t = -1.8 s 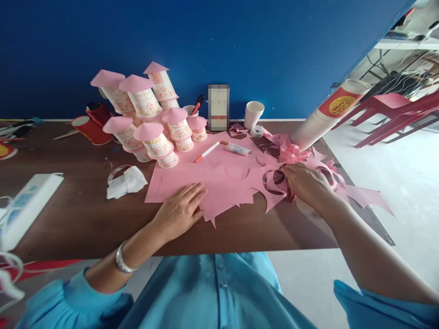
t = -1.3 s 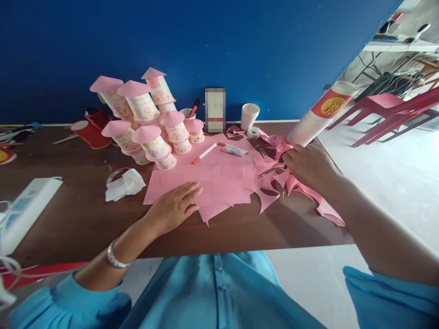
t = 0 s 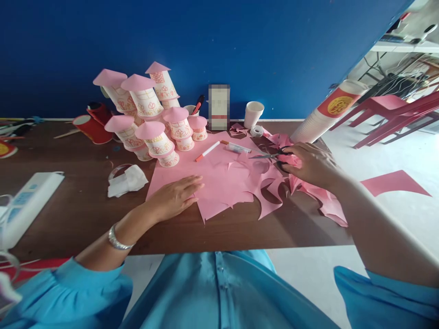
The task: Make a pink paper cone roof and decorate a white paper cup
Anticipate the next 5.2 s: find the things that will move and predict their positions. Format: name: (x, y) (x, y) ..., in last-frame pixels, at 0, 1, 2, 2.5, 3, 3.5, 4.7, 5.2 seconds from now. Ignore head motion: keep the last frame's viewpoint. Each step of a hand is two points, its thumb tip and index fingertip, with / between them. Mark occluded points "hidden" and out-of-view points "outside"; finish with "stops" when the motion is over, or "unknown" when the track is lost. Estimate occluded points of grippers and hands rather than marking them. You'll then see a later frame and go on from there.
black-handled scissors: (276, 157) (260, 173) stops
silver ring template: (121, 174) (121, 174) (127, 178) (145, 184) (215, 178) (210, 184) stops
crumpled white tissue: (127, 182) (127, 182) (101, 188) (131, 215) (128, 198) (126, 185) stops
left hand: (196, 197)/(203, 186) (147, 195)/(156, 186) (113, 191)/(111, 180) (141, 199)/(146, 196) (147, 185)/(155, 176) (175, 186)/(182, 185) (215, 193)/(218, 169) (195, 167)/(192, 156)
right hand: (284, 163)/(282, 151) (274, 174)/(270, 169) (236, 177)/(235, 175) (236, 180)/(229, 173) (224, 187)/(219, 189) (222, 193)/(216, 189) (233, 165)/(230, 166) (214, 144)/(212, 149)

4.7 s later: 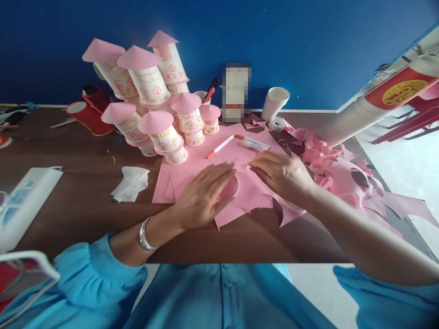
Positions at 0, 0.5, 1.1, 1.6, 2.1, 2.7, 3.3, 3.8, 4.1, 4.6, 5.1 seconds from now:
white marker pen: (222, 145) (220, 149) (225, 159) (264, 129) (252, 139) (252, 144) (204, 162) (206, 162) (225, 156) (241, 162) (257, 171)
red marker cap: (211, 154) (210, 158) (208, 165) (204, 165) (201, 164) (196, 162) stops
left hand: (232, 199)/(238, 172) (206, 165)/(202, 152) (211, 169)/(208, 167) (203, 166)/(203, 164) (198, 166)/(203, 160) (239, 240)/(244, 185) (242, 242)/(242, 185) (242, 240)/(243, 185) (241, 240)/(242, 186) (239, 237)/(245, 185) (236, 238)/(245, 184)
right hand: (252, 166)/(247, 167) (227, 139)/(224, 144) (238, 153)/(231, 156) (271, 129)/(270, 126) (260, 138)/(261, 135) (268, 130)/(263, 137) (193, 148)/(208, 156) (196, 151)/(213, 155) (221, 140)/(232, 151) (247, 149)/(248, 158) (265, 163)/(261, 171)

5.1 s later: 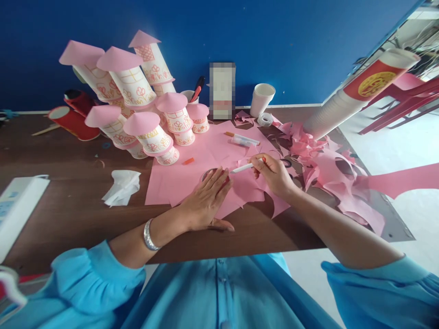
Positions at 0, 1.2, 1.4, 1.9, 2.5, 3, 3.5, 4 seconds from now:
white marker pen: (246, 166) (299, 191) (276, 178) (239, 183) (244, 190) (193, 208) (193, 198) (207, 208)
left hand: (231, 233)/(236, 180) (233, 232)/(232, 177) (232, 229)/(232, 176) (224, 198)/(232, 175) (212, 190)/(227, 177) stops
right hand: (253, 158)/(251, 166) (280, 221)/(268, 216) (268, 213)/(253, 207) (236, 204)/(229, 203) (244, 215)/(230, 214) (189, 234)/(192, 229) (192, 212)/(194, 214) (208, 230)/(209, 229)

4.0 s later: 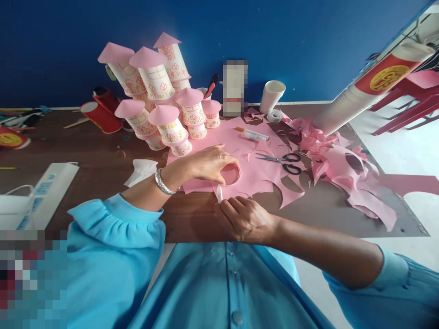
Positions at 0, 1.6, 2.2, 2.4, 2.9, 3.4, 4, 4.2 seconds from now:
silver ring template: (227, 173) (227, 173) (228, 170) (225, 169) (215, 168) (182, 178) hidden hidden
white marker pen: (219, 194) (251, 134) (249, 143) stops
left hand: (224, 180)/(237, 168) (230, 177)/(236, 175) (229, 185)/(242, 175) (225, 181)/(241, 166) (208, 187)/(213, 154) (178, 187)/(183, 164) (198, 159)/(198, 157) (201, 154)/(202, 154)
right hand: (220, 213)/(221, 213) (261, 136)/(260, 137) (261, 139)/(257, 142) (261, 139)/(257, 142) stops

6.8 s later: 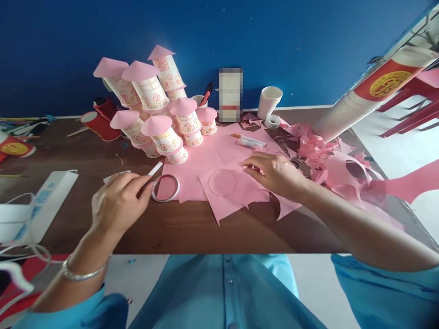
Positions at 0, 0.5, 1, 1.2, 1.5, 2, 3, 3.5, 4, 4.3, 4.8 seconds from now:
black-handled scissors: hidden (277, 167) (288, 160) (293, 156) (274, 153) (263, 158) (244, 198) (238, 193) (236, 196) (240, 193) (240, 193)
pink paper sheet with cutouts: (238, 186) (238, 186) (238, 186) (239, 186) (239, 185) (238, 170) (235, 167) (229, 165) stops
left hand: (151, 184)/(154, 179) (207, 200)/(217, 194) (213, 188)/(214, 168) (212, 183)/(212, 167) (213, 182)/(211, 169) (216, 167)/(212, 164) (208, 161)/(204, 155) (211, 174)/(219, 166) (210, 168)/(215, 177) (222, 175)/(225, 177) (219, 173)/(221, 185)
right hand: (245, 168)/(241, 169) (293, 172)/(289, 177) unknown

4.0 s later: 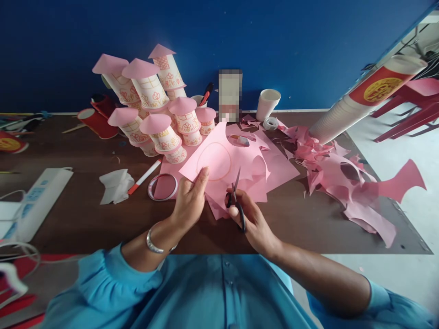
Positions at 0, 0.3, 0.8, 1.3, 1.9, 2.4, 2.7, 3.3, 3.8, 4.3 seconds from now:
left hand: (209, 167)/(213, 176) (220, 174)/(223, 176) (217, 172)/(219, 184) unknown
right hand: (227, 206)/(225, 192) (231, 202)/(227, 199) (231, 199)/(229, 202) (231, 202)/(230, 202) (230, 202)/(231, 203) (230, 203)/(230, 203) (230, 204)/(229, 202) (233, 202)/(230, 200) (234, 202)/(229, 202) (234, 205)/(231, 204)

